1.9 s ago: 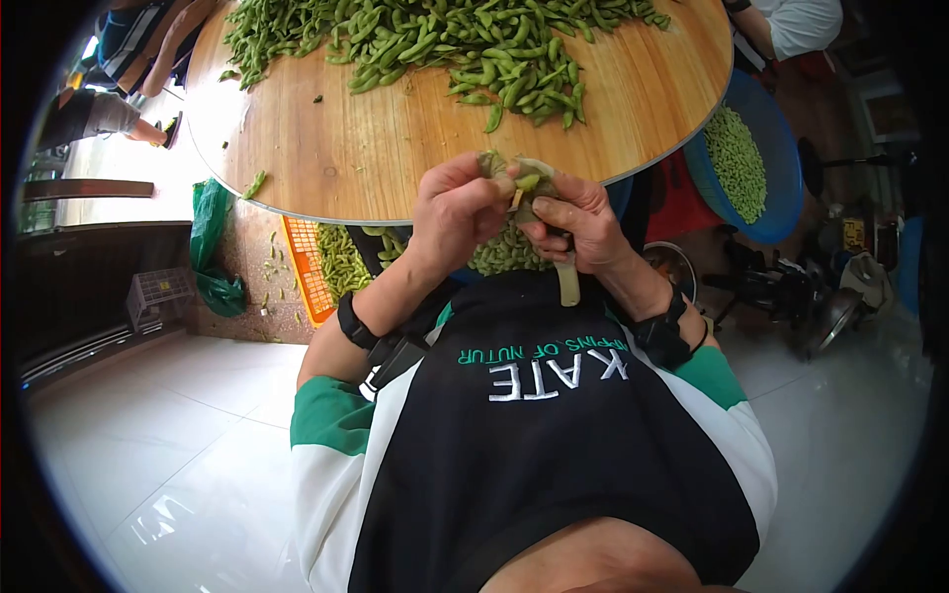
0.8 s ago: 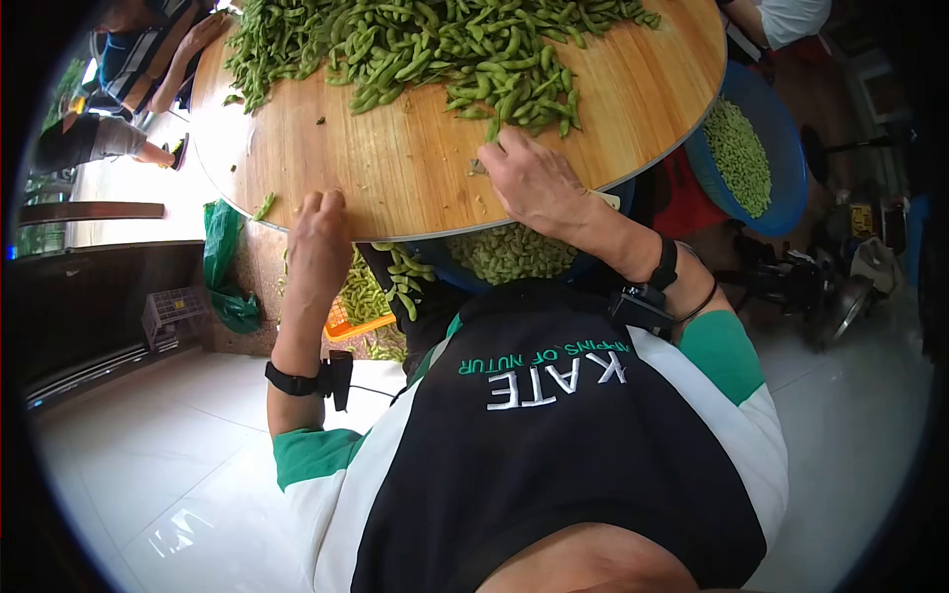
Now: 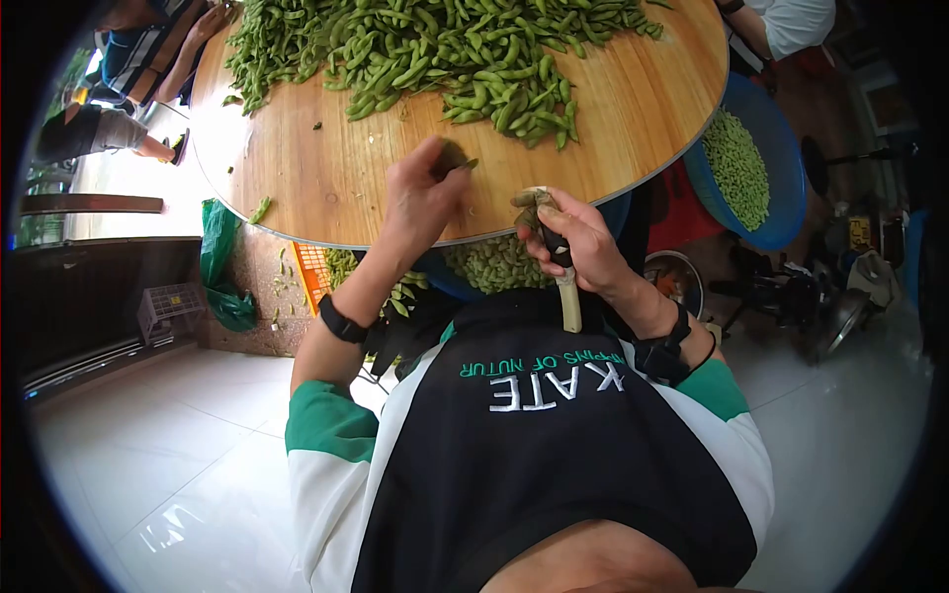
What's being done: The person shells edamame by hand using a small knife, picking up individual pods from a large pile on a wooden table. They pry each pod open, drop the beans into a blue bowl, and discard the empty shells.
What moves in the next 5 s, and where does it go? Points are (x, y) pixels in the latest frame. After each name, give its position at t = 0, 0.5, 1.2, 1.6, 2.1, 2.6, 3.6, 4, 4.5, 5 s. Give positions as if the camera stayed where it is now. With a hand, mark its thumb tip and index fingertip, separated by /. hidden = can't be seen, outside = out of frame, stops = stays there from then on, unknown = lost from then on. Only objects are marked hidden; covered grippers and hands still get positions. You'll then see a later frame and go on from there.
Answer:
small knife with cream handle: (564, 271) (563, 260) (551, 260) (548, 267) (571, 262) (548, 236) (537, 268) (553, 268) (568, 274) (585, 275)
green edamame pod: hidden (452, 121) (501, 177) (497, 182) (524, 212) (516, 218) (434, 254) hidden hidden hidden
handful of green edamame pods: (537, 119) (537, 119) (537, 119) (537, 119) (537, 119) (537, 119) (537, 119) (537, 119) (545, 92) (549, 73)
left hand: (466, 174)/(456, 167) (449, 146)/(451, 131) (491, 183)/(498, 181) (485, 188)/(493, 179) (513, 197)/(517, 207) (516, 199)/(516, 209) (440, 275)/(434, 258) (463, 272)/(466, 263) (551, 140)/(572, 124) (551, 115)/(562, 101)
right hand: (547, 205)/(519, 202) (542, 192)/(516, 185) (528, 194)/(499, 171) (520, 207)/(496, 180) (558, 231)/(526, 197) (538, 234)/(517, 196) (518, 280)/(507, 259) (528, 276)/(523, 253) (537, 281)/(533, 255) (560, 226)/(541, 209)

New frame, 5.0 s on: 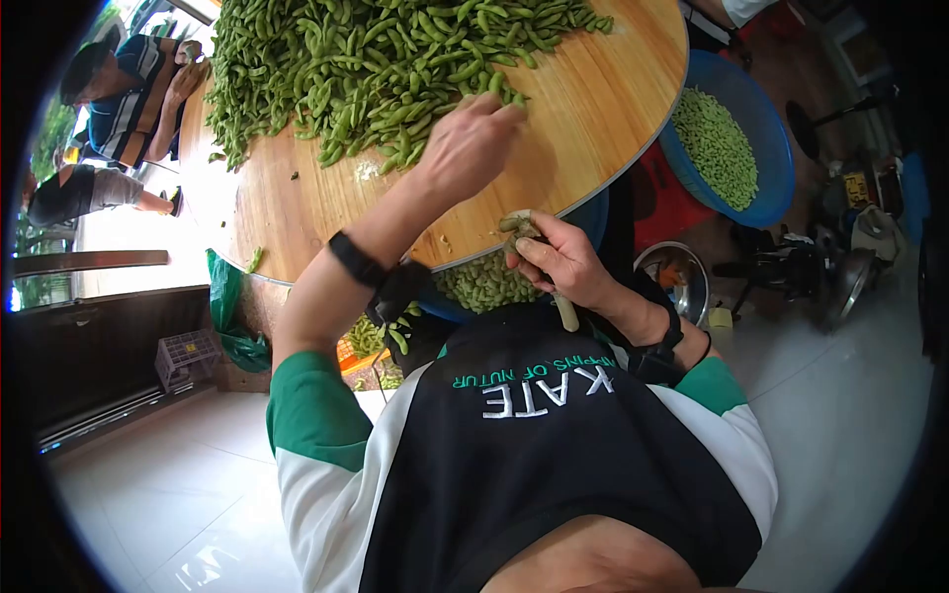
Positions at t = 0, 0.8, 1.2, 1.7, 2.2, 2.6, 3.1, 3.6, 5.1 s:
small knife with cream handle: (555, 288) (555, 273) (539, 284) (524, 290) (538, 293) (533, 302) (527, 246) hidden (516, 279)
green edamame pod: hidden (468, 147) (487, 198) (475, 211) (482, 220) (476, 222) (492, 234) (482, 269) hidden
left hand: (502, 134)/(511, 118) (466, 157)/(469, 143) (476, 201)/(482, 202) (458, 215)/(466, 205) (466, 245)/(458, 220) (463, 236)/(466, 221) (480, 251)/(476, 250) (475, 287)/(473, 284) (406, 263)/(395, 252)
right hand: (522, 243)/(503, 229) (535, 212)/(516, 189) (511, 225)/(488, 209) (493, 236)/(473, 206) (505, 230)/(477, 208) (505, 236)/(476, 218) (499, 241)/(507, 209) (497, 278)/(488, 256) (491, 283)/(486, 273)

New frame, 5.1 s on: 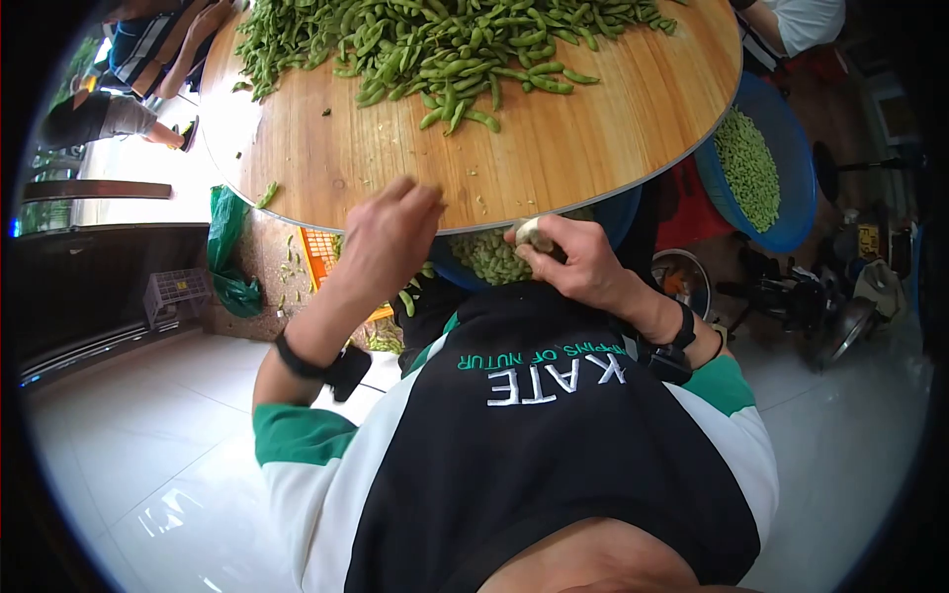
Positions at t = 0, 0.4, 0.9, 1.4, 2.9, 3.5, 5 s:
small knife with cream handle: (555, 252) (553, 282) (558, 274) (554, 283) (558, 237) (584, 270) (567, 278)
green edamame pod: (457, 116) (454, 118) (510, 189) (509, 195) (521, 231) hidden hidden
green edamame pod: (483, 119) (483, 119) (483, 119) (483, 119) (483, 119) (503, 129) (515, 195)
left hand: (441, 216)/(431, 203) (450, 136)/(442, 124) (492, 204)/(498, 198) (494, 207)/(497, 197) (507, 246)/(494, 248) (474, 138)/(496, 118) (512, 208)/(506, 193)
right hand: (528, 252)/(525, 241) (539, 225)/(517, 223) (540, 212)/(509, 194) (528, 223)/(503, 200) (543, 227)/(540, 206) (559, 221)/(537, 200) (547, 207)/(517, 188)

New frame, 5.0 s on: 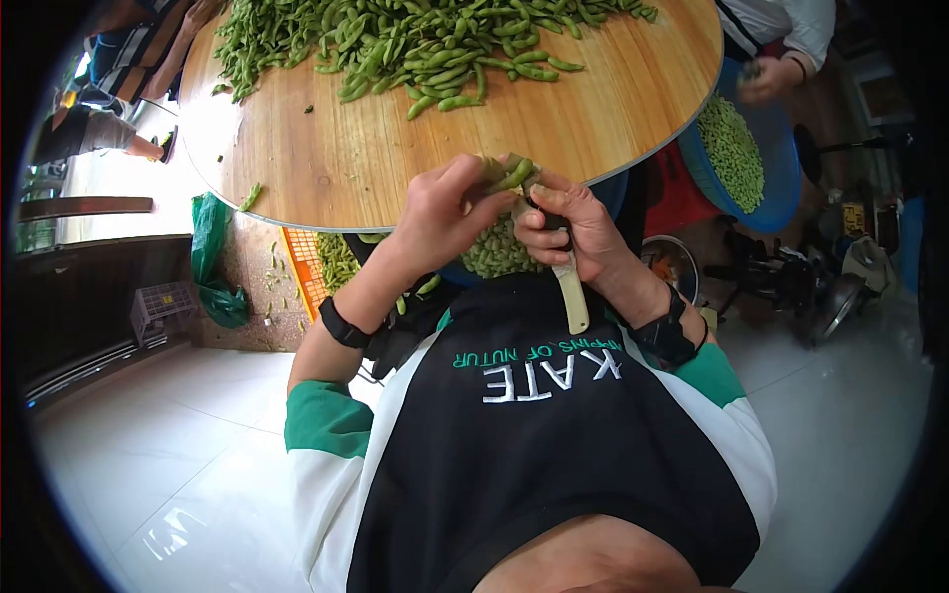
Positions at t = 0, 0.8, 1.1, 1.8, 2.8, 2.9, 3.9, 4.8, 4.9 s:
small knife with cream handle: (565, 262) hidden hidden hidden (565, 233) (561, 232) (556, 261) (569, 260) (572, 261)
green edamame pod: (513, 176) (526, 181) (520, 175) (525, 215) (437, 255) hidden hidden hidden hidden
green edamame pod: (421, 105) (421, 105) (421, 105) (421, 105) (421, 105) (421, 105) (499, 173) (515, 182) (518, 183)
left hand: (506, 194)/(499, 179) (516, 191)/(515, 193) (508, 191)/(499, 190) (514, 224)/(506, 225) (425, 265)/(428, 251) (409, 226)/(412, 213) (482, 184)/(492, 181) (501, 204)/(494, 186) (500, 206)/(495, 190)
right hand: (541, 191)/(510, 173) (529, 205)/(520, 176) (531, 218)/(539, 181) (542, 224)/(545, 201) (531, 239)/(532, 232) (526, 241)/(529, 236) (526, 201)/(492, 176) (539, 197)/(508, 180) (542, 199)/(510, 181)

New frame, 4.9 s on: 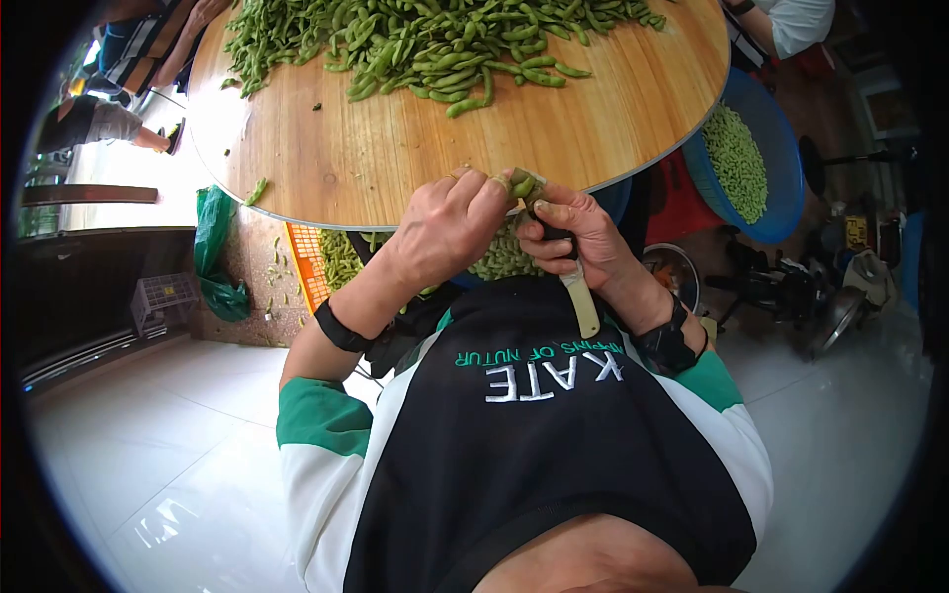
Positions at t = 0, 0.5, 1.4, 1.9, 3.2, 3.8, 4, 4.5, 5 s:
small knife with cream handle: (572, 265) (573, 223) (589, 244) (588, 259) (569, 252) (583, 256) (576, 253) stops
green edamame pod: (522, 187) (535, 198) (547, 219) hidden hidden hidden hidden hidden hidden
green edamame pod: (469, 105) (469, 105) (469, 105) (469, 105) (523, 170) (530, 172) (531, 183) (535, 195) (532, 209)
left hand: (503, 209)/(499, 194) (520, 184)/(527, 197) (531, 223)/(540, 201) (404, 229)/(404, 220) (501, 171)/(511, 170) (516, 192)/(507, 175) (524, 208)/(518, 203) (526, 224)/(511, 216) (519, 203)/(523, 219)
right hand: (545, 204)/(514, 184) (543, 224)/(528, 184) (567, 240)/(553, 198) (558, 219)/(541, 179) (545, 197)/(519, 168) (559, 193)/(531, 180) (553, 192)/(539, 186) (545, 204)/(541, 204) (546, 217)/(539, 214)

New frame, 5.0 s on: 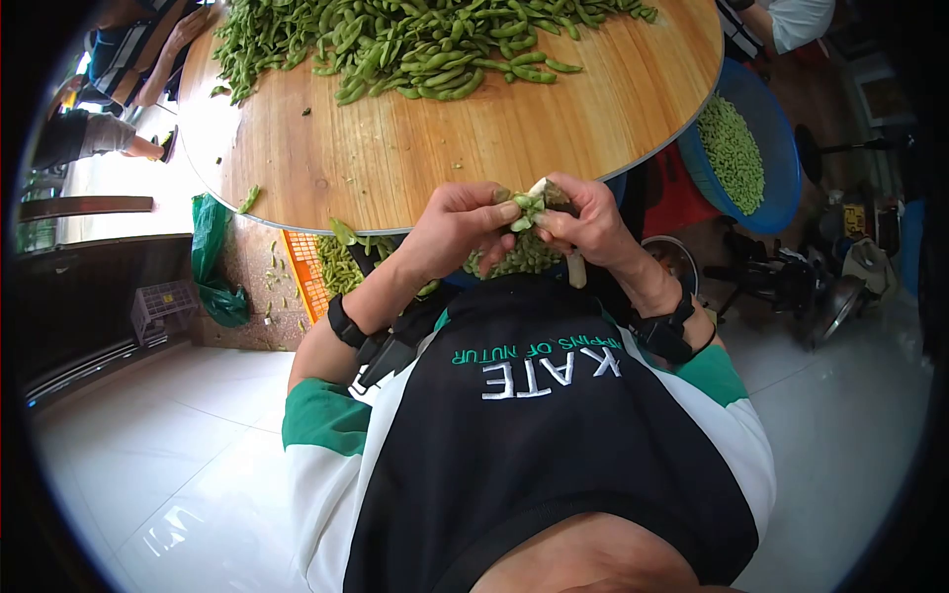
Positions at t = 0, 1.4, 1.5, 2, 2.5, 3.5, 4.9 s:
small knife with cream handle: (571, 251) (579, 231) (579, 240) (603, 228) (588, 246) (579, 263) (580, 258)
green edamame pod: (525, 209) (528, 229) (528, 235) (550, 224) hidden hidden hidden
green edamame pod: hidden (536, 76) (536, 76) (536, 76) (536, 76) (531, 170) (532, 182)
left hand: (511, 204)/(517, 219) (528, 242)/(521, 242) (529, 242)/(526, 239) (536, 241)/(538, 213) (453, 154)/(459, 133) (526, 192)/(523, 178) (516, 198)/(516, 223)
right hand: (540, 217)/(533, 214) (546, 231)/(549, 222) (544, 236)/(549, 224) (573, 224)/(577, 207) (573, 186)/(548, 177) (562, 195)/(526, 173) (540, 211)/(524, 183)

